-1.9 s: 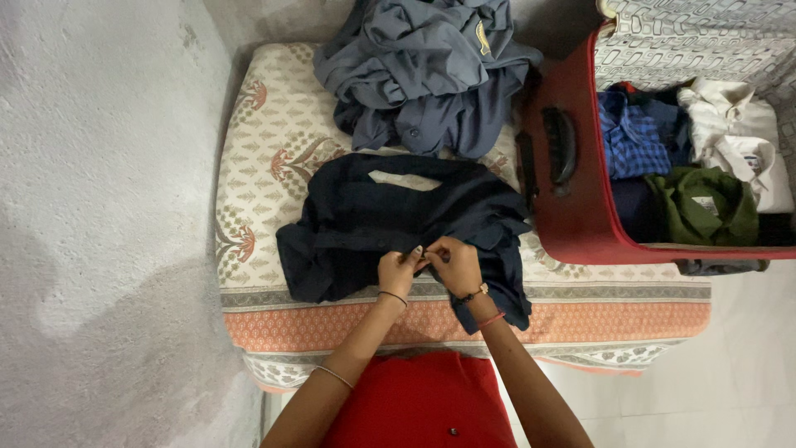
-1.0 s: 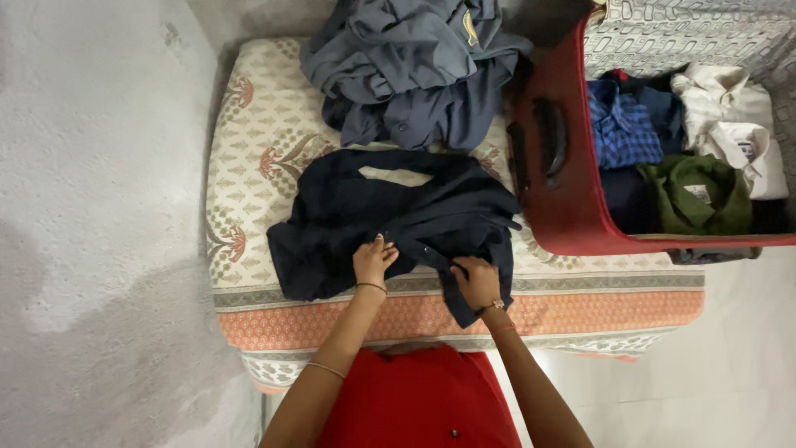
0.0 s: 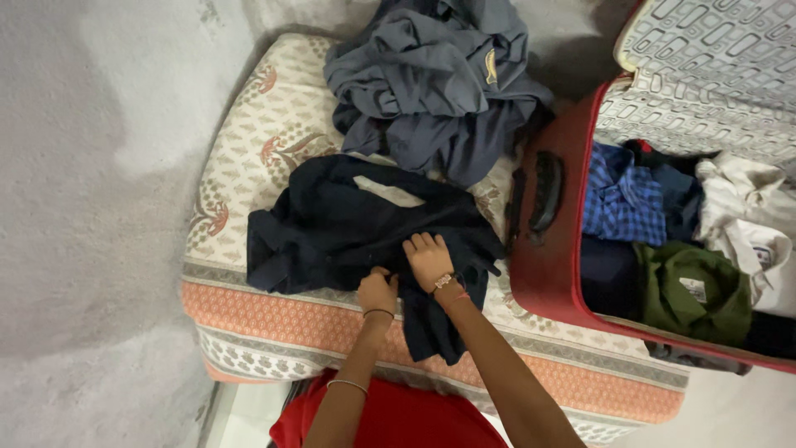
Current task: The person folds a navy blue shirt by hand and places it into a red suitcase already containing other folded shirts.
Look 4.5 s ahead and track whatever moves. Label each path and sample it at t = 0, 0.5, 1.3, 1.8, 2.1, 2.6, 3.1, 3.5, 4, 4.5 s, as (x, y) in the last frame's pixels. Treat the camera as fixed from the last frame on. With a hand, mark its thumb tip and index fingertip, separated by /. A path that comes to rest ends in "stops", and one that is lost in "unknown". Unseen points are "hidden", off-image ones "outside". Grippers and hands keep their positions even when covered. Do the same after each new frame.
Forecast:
left hand: (395, 276)/(385, 273) (396, 272)/(391, 275) (415, 281)/(407, 272) (413, 287)/(404, 273) (414, 285)/(403, 276) (411, 282)/(401, 273) (398, 274)/(392, 262) (392, 297)/(396, 284) (412, 292)/(406, 288) (433, 297)/(435, 298)
right hand: (411, 254)/(407, 244) (410, 260)/(412, 256) (426, 278)/(427, 270) (422, 289)/(425, 281) (421, 290)/(423, 283) (423, 276)/(421, 277) (450, 284)/(449, 276) (434, 302)/(434, 292) (433, 288)/(432, 285) (444, 297)/(447, 287)

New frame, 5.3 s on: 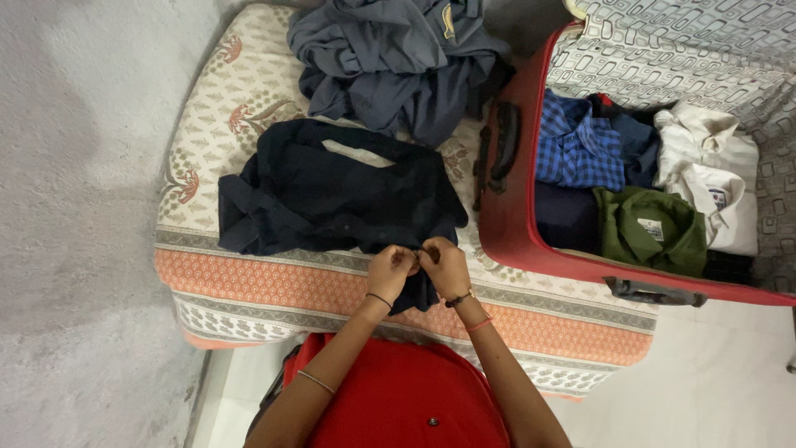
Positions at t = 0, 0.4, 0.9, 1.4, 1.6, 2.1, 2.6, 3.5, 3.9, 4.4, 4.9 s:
left hand: (411, 255)/(413, 256) (411, 255)/(412, 254) (413, 254)/(414, 252) (419, 252)/(412, 261) (415, 252)/(412, 259) (411, 251)/(411, 256) (414, 250)/(412, 256) (415, 255)/(404, 259) (402, 238)/(401, 247) (437, 271)/(433, 265) (441, 273)/(441, 272)
right hand: (422, 254)/(426, 247) (422, 252)/(425, 245) (423, 255)/(424, 251) (421, 256)/(425, 253) (419, 258)/(423, 254) (421, 255)/(423, 250) (423, 254)/(425, 249) (426, 252)/(422, 251) (418, 272)/(429, 246) (447, 253)/(443, 250) (454, 261)/(451, 251)

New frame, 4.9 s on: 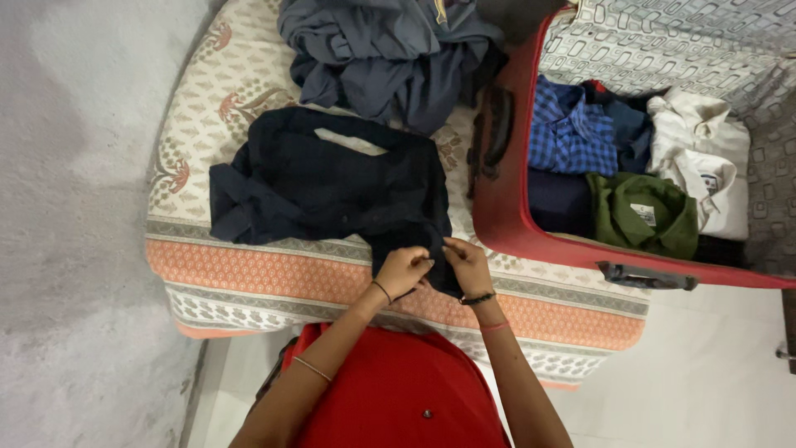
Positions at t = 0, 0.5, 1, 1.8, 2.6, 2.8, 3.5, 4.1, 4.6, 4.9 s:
navy blue shirt: (340, 187) (335, 186) (336, 191) (329, 201) (327, 153) (321, 152) (324, 190) (334, 233) (282, 197) (269, 172)
left hand: (432, 263)/(433, 262) (436, 260)/(426, 267) (302, 197)/(295, 180) (268, 207)/(270, 181) (241, 170)/(234, 159) (286, 203)/(274, 174) (254, 266)/(220, 277) (273, 145)/(282, 127) (197, 191)/(212, 170) (207, 174)/(198, 174)
right hand: (446, 251)/(443, 241) (454, 246)/(448, 238) (391, 203)/(395, 159) (406, 221)/(408, 200) (400, 190)/(407, 184) (356, 188)/(351, 183) (395, 219)/(393, 206) (405, 189)/(409, 183) (419, 65)/(409, 37) outside

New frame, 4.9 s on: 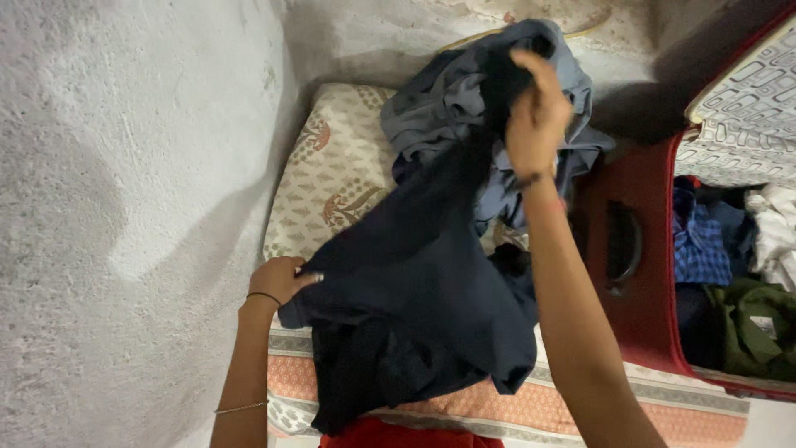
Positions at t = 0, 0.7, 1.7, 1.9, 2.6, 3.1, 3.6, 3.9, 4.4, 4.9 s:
navy blue shirt: (410, 299) (402, 303) (412, 308) (409, 303) (437, 257) (426, 269) (424, 262) (424, 262) (432, 296) (436, 316)
left hand: (317, 276)/(302, 271) (399, 217)/(411, 206) (361, 196)/(365, 189) (367, 190)/(364, 183) (372, 139)/(360, 118) (507, 361)/(505, 336) (450, 270)/(448, 267) (462, 287)/(447, 279) (486, 387)/(485, 367) (496, 427)/(501, 411)
right hand: (527, 99)/(514, 61) (501, 299)/(519, 252) (535, 296)/(537, 289) (520, 291)/(500, 292) (574, 226)/(599, 207) (530, 333)/(532, 336) (539, 321)/(567, 297) (562, 350)/(562, 337) (545, 368)/(543, 358) (538, 398)/(538, 388)

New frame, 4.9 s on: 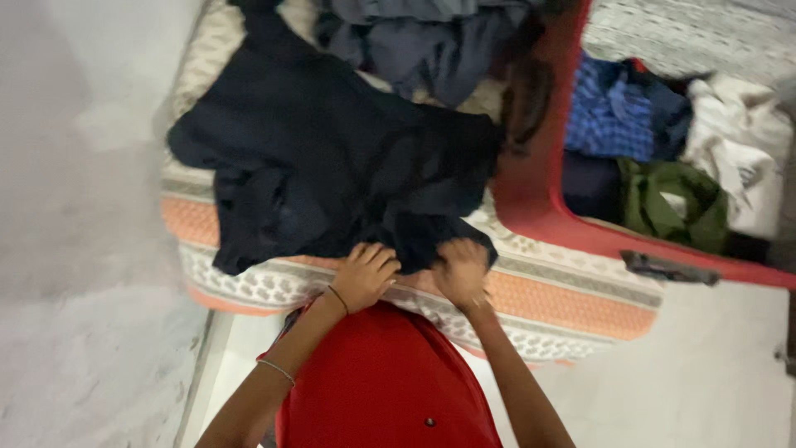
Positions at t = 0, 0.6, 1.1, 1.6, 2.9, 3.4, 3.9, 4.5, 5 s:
navy blue shirt: (336, 168) (346, 189) (345, 186) (315, 161) (337, 161) (329, 164) stops
left hand: (390, 281)/(395, 266) (255, 221)/(247, 227) (224, 282)/(226, 293) (197, 183)/(188, 170) (271, 42)/(267, 8) (404, 174)/(415, 161) (411, 194)/(426, 160) (476, 132)/(481, 120) (482, 131)/(485, 129)
right hand: (440, 265)/(442, 257) (352, 277)/(352, 273) (297, 237)/(305, 234) (259, 213)/(234, 198) (477, 106)/(495, 89) (476, 226)/(480, 225) (518, 237)/(519, 235) (483, 220)/(486, 210) (483, 216)/(485, 212)

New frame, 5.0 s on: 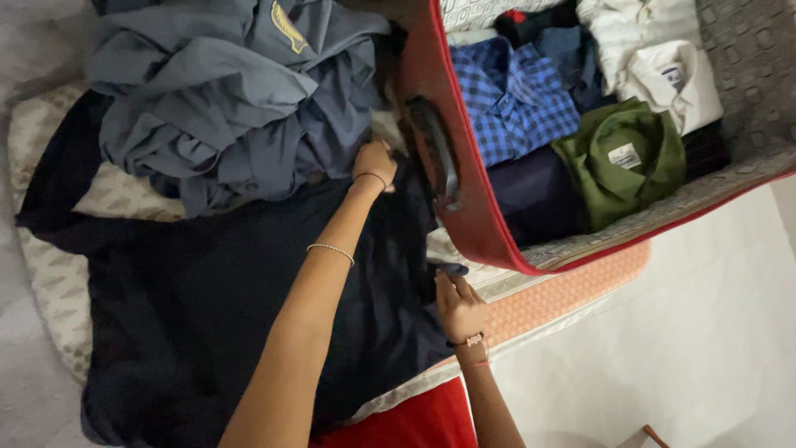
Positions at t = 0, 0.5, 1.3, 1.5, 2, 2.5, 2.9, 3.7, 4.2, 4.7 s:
navy blue shirt: (255, 317) (260, 319) (279, 326) (246, 342) (237, 297) (230, 325) (263, 346) (280, 340) (286, 340) (271, 356)
left hand: (387, 158)/(389, 152) (387, 178)/(382, 149) (194, 395)/(173, 372) (95, 378)/(60, 364) (129, 336)/(115, 318) (79, 318)/(126, 292) (66, 322)/(112, 305) (87, 356)/(79, 341) (130, 371)/(90, 364) (115, 401)/(79, 399)
right hand: (441, 282)/(441, 275) (482, 278)/(481, 271) (452, 328)/(472, 312) (295, 310)/(285, 287) (94, 151)/(34, 127) (23, 216)/outside outside (375, 179)/(373, 170) (389, 167)/(388, 159) (403, 238)/(406, 232)

